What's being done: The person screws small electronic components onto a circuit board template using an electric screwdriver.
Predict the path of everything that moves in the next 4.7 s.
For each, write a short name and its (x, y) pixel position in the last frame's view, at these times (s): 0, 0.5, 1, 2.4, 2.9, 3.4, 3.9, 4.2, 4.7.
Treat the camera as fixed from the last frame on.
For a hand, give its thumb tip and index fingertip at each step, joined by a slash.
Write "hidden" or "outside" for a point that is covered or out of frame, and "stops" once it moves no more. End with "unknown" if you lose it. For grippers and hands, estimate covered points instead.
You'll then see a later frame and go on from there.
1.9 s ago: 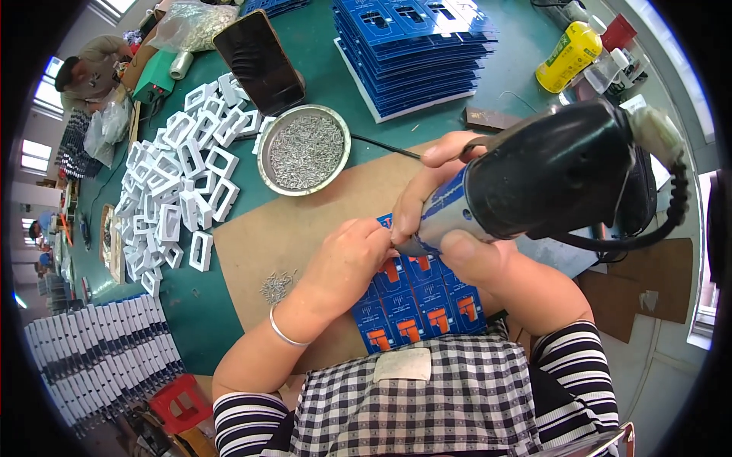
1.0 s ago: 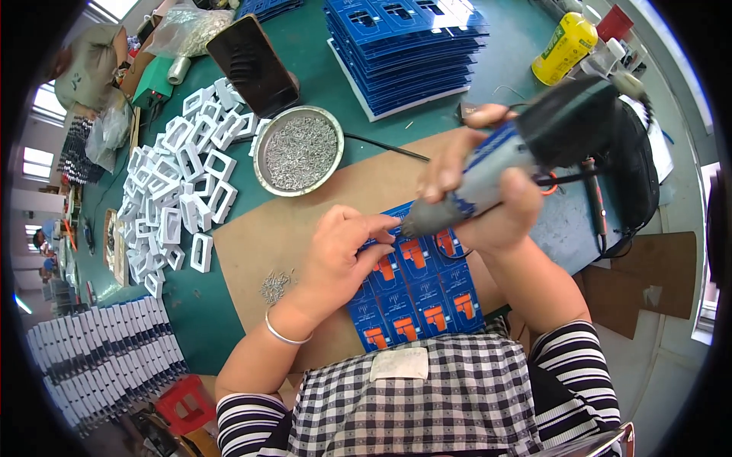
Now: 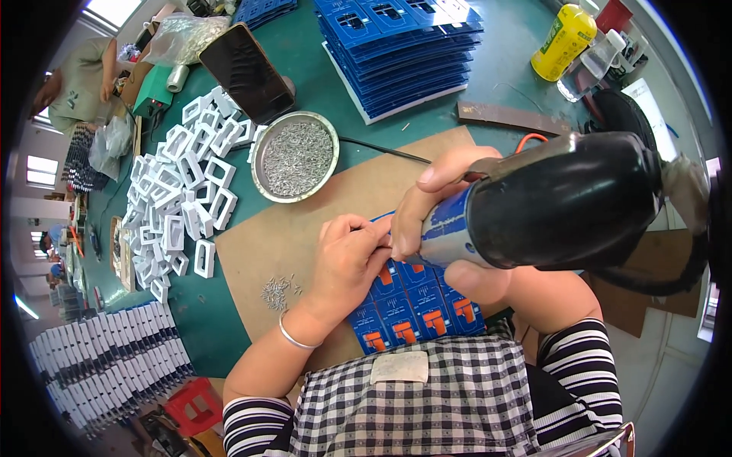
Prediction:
electric screwdriver: (515, 215) (471, 190) (545, 173) (496, 196) (452, 217) (490, 152) (545, 188) (575, 193) (592, 173)
left hand: (387, 251)/(395, 224) (388, 250)/(384, 240) (390, 248)/(403, 222) (388, 247)/(394, 218) (389, 256)/(386, 244) (394, 253)/(395, 221) (294, 279)/(293, 278) (297, 267)/(294, 266) (404, 241)/(407, 234)
right hand: (419, 281)/(412, 163) (385, 259)/(391, 164) (538, 217)/(479, 111) (418, 264)/(407, 162) (375, 269)/(372, 166) (499, 155)/(449, 99) (575, 198)/(518, 112) (596, 202)/(550, 120) (610, 188)/(567, 121)

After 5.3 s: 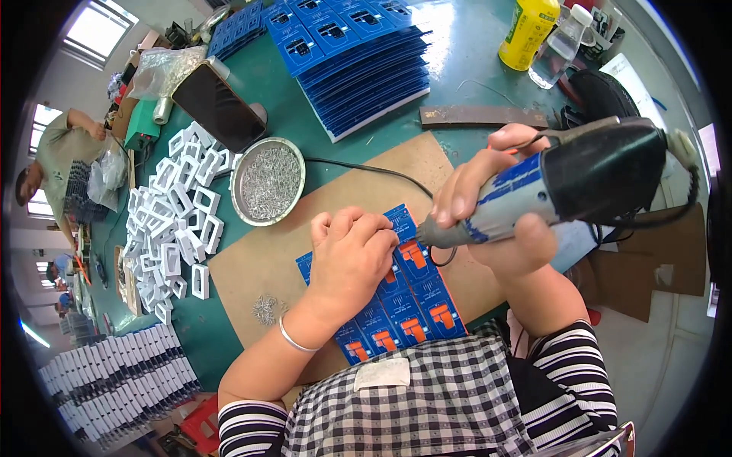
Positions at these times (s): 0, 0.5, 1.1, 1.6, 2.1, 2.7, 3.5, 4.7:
electric screwdriver: (543, 189) (499, 203) (411, 191) (505, 165) (525, 163) (566, 160) (547, 174) (446, 155)
left hand: (386, 249)/(391, 240) (387, 249)/(388, 239) (236, 265)/(234, 257) (292, 302)/(286, 298) (283, 290)/(280, 279) (399, 246)/(404, 238) (407, 240)/(411, 230) (232, 232)/(228, 221)
right hand: (532, 219)/(488, 125) (422, 262)/(419, 164) (363, 262)/(359, 165) (518, 174)/(464, 112) (558, 158)/(499, 99) (590, 170)/(539, 106) (534, 208)/(493, 121) (421, 208)/(396, 128)

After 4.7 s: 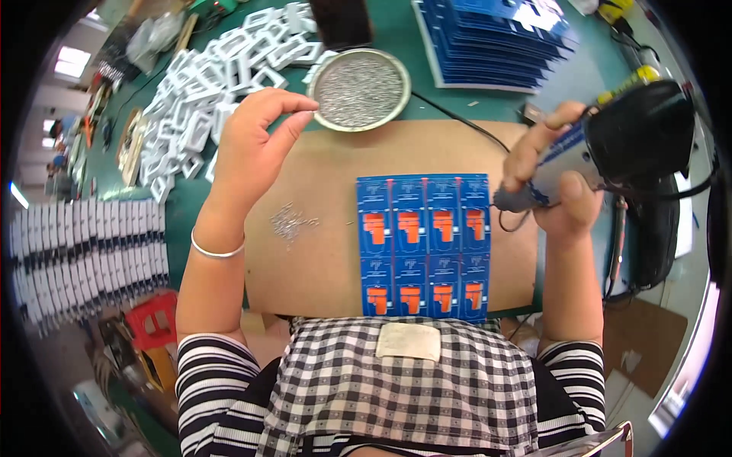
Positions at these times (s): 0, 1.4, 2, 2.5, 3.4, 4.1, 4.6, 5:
electric screwdriver: (589, 154) (617, 205) (609, 182) (604, 195) (626, 192) (592, 186) (586, 177) (592, 173)
left hand: (304, 119)/(306, 105) (280, 204)/(281, 199) (357, 212)/(359, 202) (398, 228)/(402, 223) (442, 209)/(445, 202) stops
right hand: (561, 183)/(546, 108) (636, 213)/(614, 149) (631, 178)/(611, 136) (642, 183)/(608, 144) (628, 211)/(599, 132) (563, 217)/(556, 117) (551, 206)/(543, 108) (546, 198)/(539, 101)

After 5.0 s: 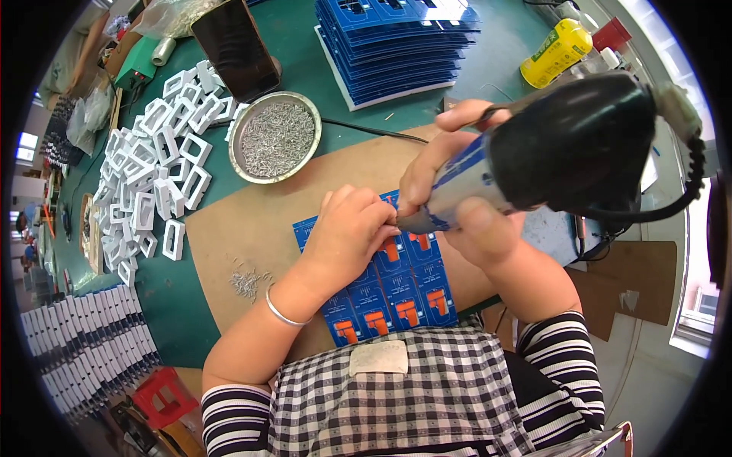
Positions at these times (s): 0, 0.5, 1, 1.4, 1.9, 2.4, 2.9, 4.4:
electric screwdriver: (509, 163) (484, 155) (476, 141) (463, 141) (539, 154) (512, 232) (477, 240) (481, 233)
left hand: (389, 231)/(387, 218) (392, 231)/(390, 218) (394, 235)/(390, 219) (397, 237)/(392, 218) (331, 235)/(328, 213) (255, 284)/(252, 277) (303, 302)/(299, 298) (301, 305)/(299, 297)
right hand: (456, 211)/(438, 103) (424, 209)/(422, 113) (421, 196)/(414, 112) (399, 206)/(405, 127) (574, 128)/(525, 97) (567, 231)/(489, 159) (514, 258)/(443, 175) (528, 241)/(453, 162)

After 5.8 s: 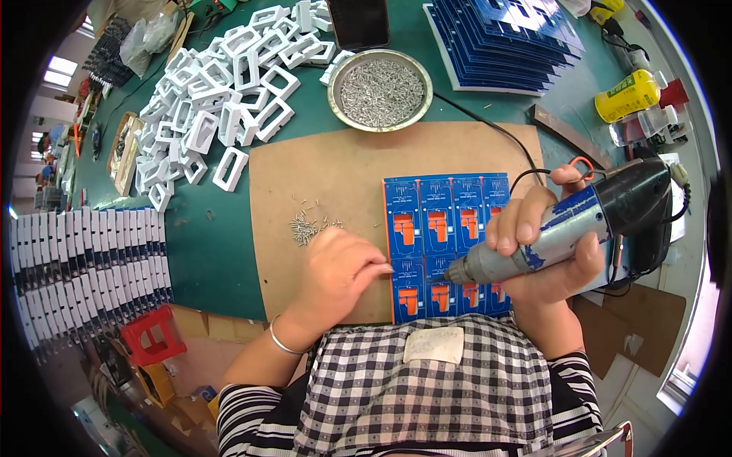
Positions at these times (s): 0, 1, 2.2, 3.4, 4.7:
electric screwdriver: (575, 223) (516, 260) (586, 237) (566, 270) (582, 207)
left hand: (382, 268)/(375, 260) (401, 260)/(391, 251) (382, 249)/(382, 244) (406, 256)/(408, 242) (370, 224)/(371, 216)
right hand: (602, 239)/(556, 164) (483, 324)/(478, 179) (601, 254)/(569, 163) (542, 337)/(533, 199) (603, 224)/(564, 150)

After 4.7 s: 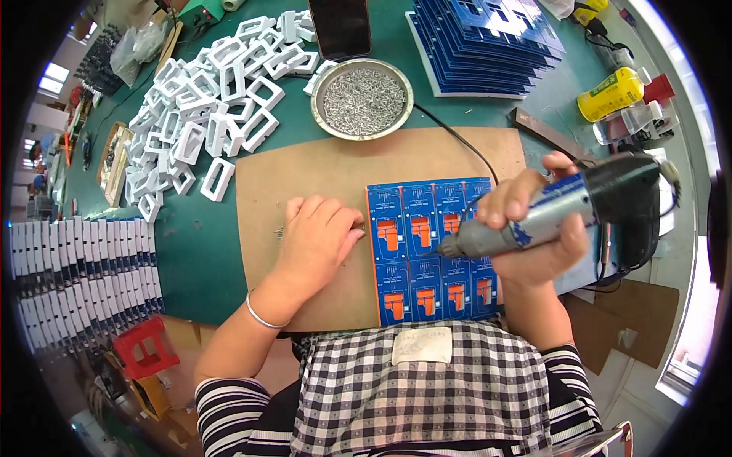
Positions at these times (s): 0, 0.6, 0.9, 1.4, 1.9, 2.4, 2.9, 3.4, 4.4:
electric screwdriver: (563, 206) (582, 234) (580, 236) (576, 236) (560, 254) (489, 276) (545, 215) (612, 251) (599, 246)
left hand: (355, 232)/(355, 223) (379, 256)/(384, 250) (395, 262)/(402, 253) (398, 259)/(405, 250) (404, 259)/(408, 248) (316, 227)/(318, 216) (322, 236)/(325, 229) (295, 236)/(297, 232) (414, 260)/(419, 252)
right hand: (584, 220)/(543, 151) (602, 253)/(565, 174) (584, 263)/(558, 183) (574, 264)/(548, 177) (511, 311)/(518, 192) (415, 317)/(433, 221) (554, 224)/(518, 151) (625, 272)/(603, 189) (604, 271)/(582, 192)

